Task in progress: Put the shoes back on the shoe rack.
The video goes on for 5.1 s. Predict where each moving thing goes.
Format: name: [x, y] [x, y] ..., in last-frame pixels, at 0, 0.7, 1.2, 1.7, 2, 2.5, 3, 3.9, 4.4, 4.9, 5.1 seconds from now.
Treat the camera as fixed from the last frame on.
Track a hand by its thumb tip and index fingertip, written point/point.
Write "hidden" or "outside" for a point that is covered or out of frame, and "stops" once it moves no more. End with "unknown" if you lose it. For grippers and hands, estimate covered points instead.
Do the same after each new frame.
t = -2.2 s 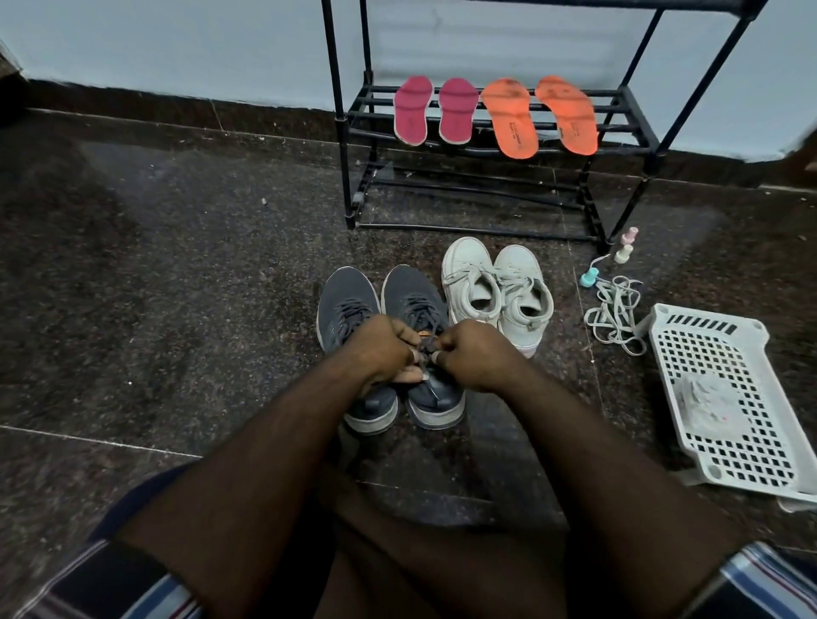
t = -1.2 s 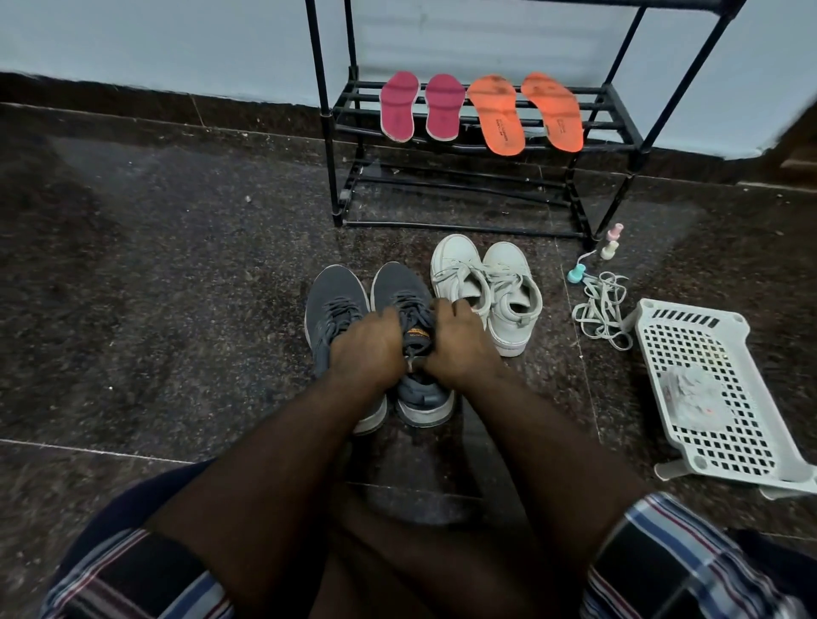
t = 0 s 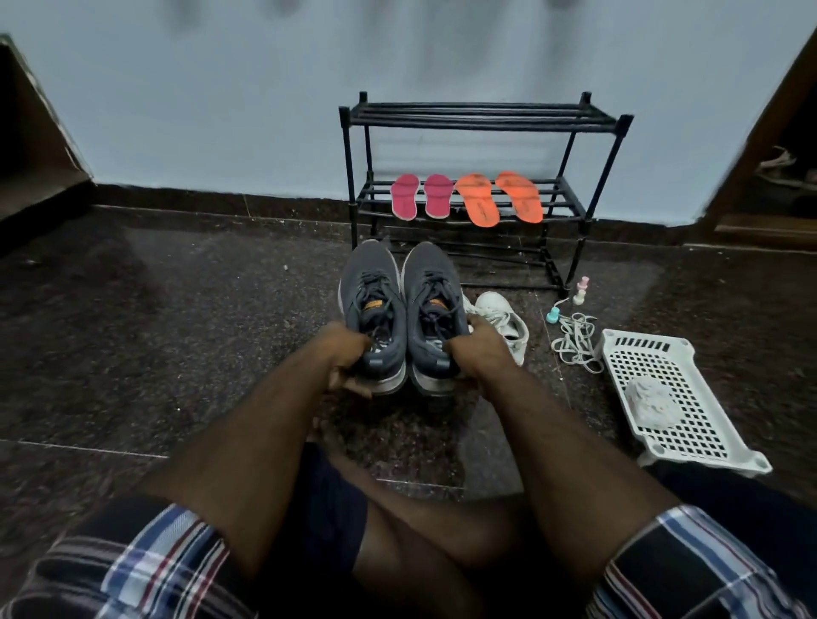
dark grey sneaker: [374, 314] [403, 253] [400, 189] [397, 107] [394, 87] [391, 121] [392, 130] [362, 147] stops
dark grey sneaker: [434, 314] [456, 263] [464, 208] [474, 87] [460, 77] [448, 106] [445, 118] [434, 119] stops
white sneaker: [455, 306] [455, 306] [455, 306] [455, 306] [455, 306] [455, 306] [455, 306] [455, 306] [455, 306] [478, 281] [495, 216]
white sneaker: [503, 324] [503, 324] [503, 324] [503, 324] [503, 324] [503, 324] [503, 324] [503, 324] [503, 324] [510, 333] [528, 286]
left hand: [371, 348]/[374, 336] [399, 265]/[388, 259] [405, 161]/[398, 160] [409, 38]/[409, 28] [417, 20]/[416, 12] [399, 64]/[399, 59] [412, 58]/[398, 66] [415, 138]/[409, 152] [477, 307]/[464, 319] [480, 321]/[470, 324] [506, 255]/[503, 259]
right hand: [444, 345]/[451, 326] [453, 273]/[468, 250] [464, 180]/[473, 159] [502, 1]/outside [485, 1]/outside [458, 48]/[469, 52] [450, 63]/[465, 68] [525, 103]/[531, 112] [521, 306]/[528, 320] [530, 302]/[530, 317] [554, 245]/[553, 261]

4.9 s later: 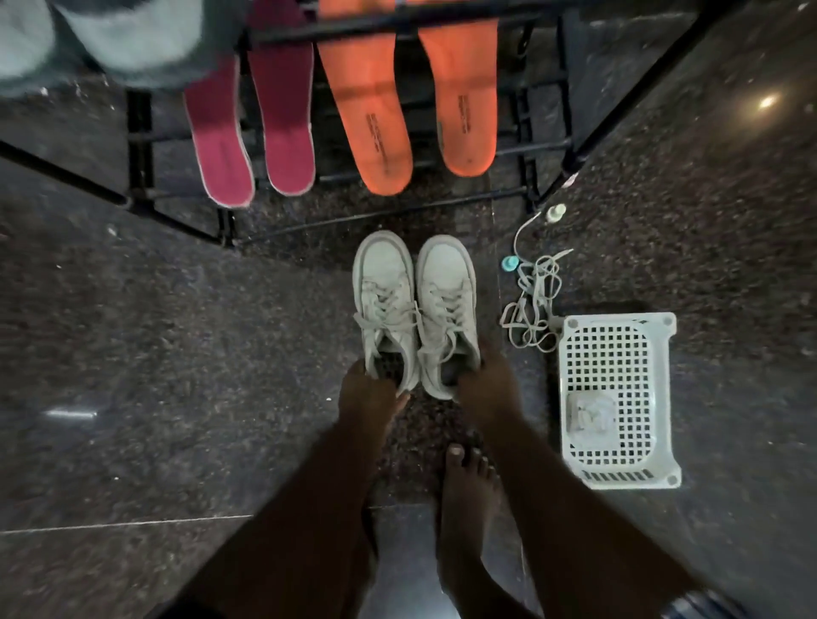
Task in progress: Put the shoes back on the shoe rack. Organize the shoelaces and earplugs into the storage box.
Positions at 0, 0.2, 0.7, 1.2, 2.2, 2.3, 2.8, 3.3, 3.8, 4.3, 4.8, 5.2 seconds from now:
white sneaker: [386, 310] [377, 313] [337, 152] outside outside outside outside outside outside stops
white sneaker: [447, 315] [464, 317] [654, 118] outside outside stops
left hand: [392, 382]/[385, 365] [401, 390]/[398, 397] [395, 389]/[395, 368] outside outside outside outside outside [446, 225]/[443, 182] [490, 412]/[492, 374] [507, 370]/[507, 351] [509, 338]/[508, 322]
right hand: [456, 367]/[464, 344] [475, 394]/[484, 353] [746, 320]/[709, 224] outside outside outside outside outside [607, 115]/[599, 135] [574, 415]/[572, 399] [566, 345]/[573, 346] [547, 320]/[559, 322]

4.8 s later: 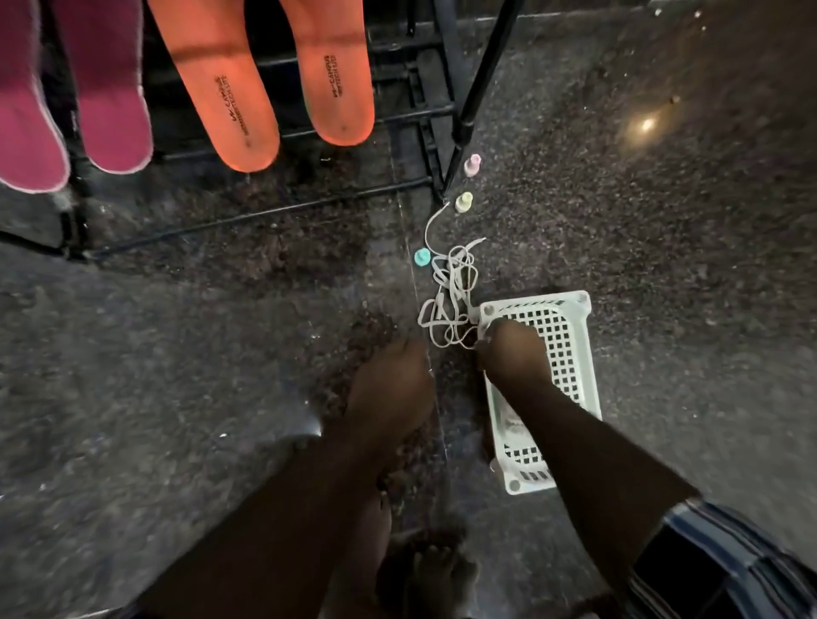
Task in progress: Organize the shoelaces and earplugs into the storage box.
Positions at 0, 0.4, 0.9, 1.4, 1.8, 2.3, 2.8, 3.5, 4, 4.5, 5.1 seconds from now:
white shoelace: [448, 315] [448, 315] [448, 315] [448, 315] [440, 298] [361, 371] [361, 382] [328, 385] [335, 400] [311, 382] [322, 392]
left hand: [423, 371]/[422, 350] [424, 335]/[423, 319] [404, 424]/[396, 393] [377, 452]/[373, 408] [391, 366]/[395, 344] [361, 378]/[368, 361] [321, 380]/[325, 388] [320, 385]/[331, 371] [278, 400]/[298, 411] [328, 400]/[333, 393] [289, 369]/[312, 379]
right hand: [485, 337]/[493, 339] [463, 313]/[476, 314] [422, 367]/[428, 348] [413, 409]/[424, 382] [423, 340]/[426, 321] [358, 377]/[357, 364] [366, 388]/[364, 391] [324, 406]/[312, 400] [368, 400]/[348, 388] [305, 411]/[310, 400] [336, 398]/[336, 382]

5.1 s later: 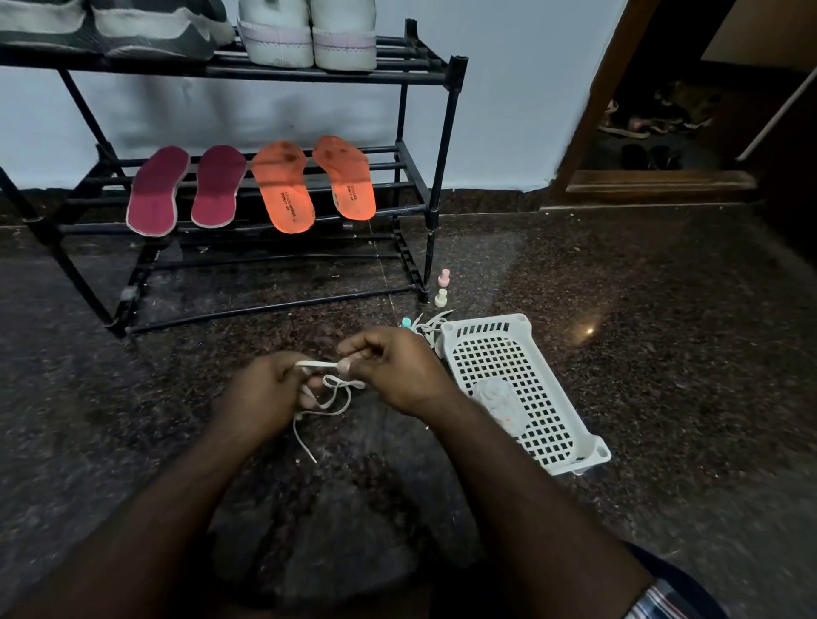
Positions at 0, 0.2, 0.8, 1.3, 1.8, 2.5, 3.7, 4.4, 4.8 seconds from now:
white shoelace: [325, 389] [329, 390] [337, 391] [338, 406] [327, 418] [336, 384] [315, 410] [353, 356] [336, 381]
left hand: [298, 367]/[318, 375] [320, 388]/[314, 351] [338, 366]/[346, 375] [340, 372]/[349, 369] [339, 366]/[353, 362] [352, 380]/[352, 386] [315, 350]/[331, 324] [348, 382]/[356, 397] [324, 362]/[330, 368]
right hand: [342, 366]/[343, 354] [355, 359]/[353, 356] [352, 360]/[353, 354] [344, 367]/[342, 374] [349, 364]/[347, 371] [349, 354]/[342, 358] [343, 361]/[339, 359] [358, 314]/[345, 314] [348, 380]/[326, 386]

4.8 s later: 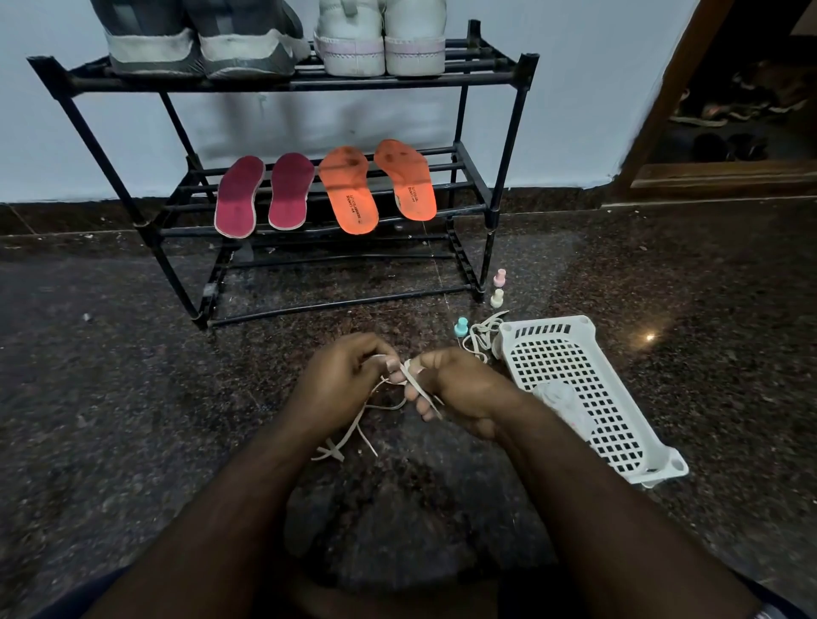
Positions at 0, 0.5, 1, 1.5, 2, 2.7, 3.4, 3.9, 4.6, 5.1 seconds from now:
white shoelace: [403, 376] [413, 373] [420, 352] [414, 387] [423, 328] [421, 342] [425, 335] [435, 389] [418, 346] [418, 367]
left hand: [392, 357]/[398, 364] [423, 375]/[423, 386] [406, 371]/[416, 383] [392, 353]/[400, 356] [423, 376]/[427, 388] [399, 358]/[408, 374] [423, 375]/[426, 383] [407, 359]/[413, 355] [413, 374]/[420, 375] [395, 341]/[406, 340]
right hand: [413, 376]/[394, 381] [427, 329]/[415, 341] [425, 313]/[405, 320] [407, 364]/[390, 382] [420, 328]/[414, 341] [427, 310]/[413, 310] [421, 339]/[415, 348] [412, 354]/[400, 373] [415, 347]/[416, 362] [409, 331]/[390, 355]

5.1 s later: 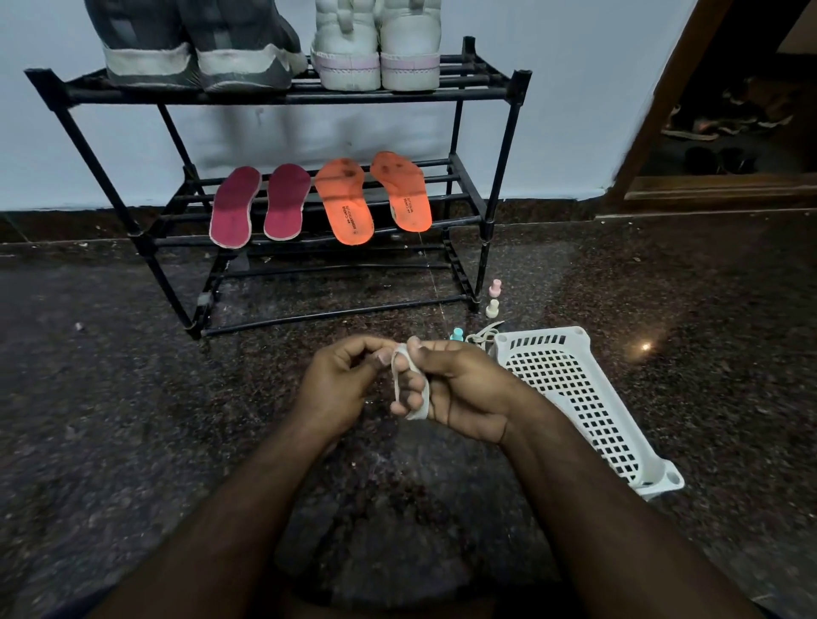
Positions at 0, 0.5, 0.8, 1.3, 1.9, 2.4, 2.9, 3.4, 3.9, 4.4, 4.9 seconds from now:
white shoelace: [411, 379] [428, 351] [427, 348] [416, 351] [414, 360] [398, 359] [399, 365] [402, 366] [413, 371] [410, 384] [404, 384]
left hand: [388, 353]/[399, 352] [406, 375]/[425, 370] [389, 360]/[418, 365] [404, 357]/[426, 344] [396, 352]/[408, 362] [375, 344]/[379, 366] [379, 349]/[381, 360] [385, 353]/[394, 369] [400, 357]/[410, 370] [401, 369]/[408, 377] [393, 364]/[404, 372]
right hand: [402, 343]/[383, 367] [438, 309]/[418, 323] [439, 304]/[426, 326] [425, 313]/[435, 344] [412, 320]/[412, 349] [421, 334]/[410, 322] [418, 349]/[421, 332] [394, 357]/[403, 322] [414, 366]/[407, 352] [413, 370]/[409, 346] [414, 371]/[409, 362]

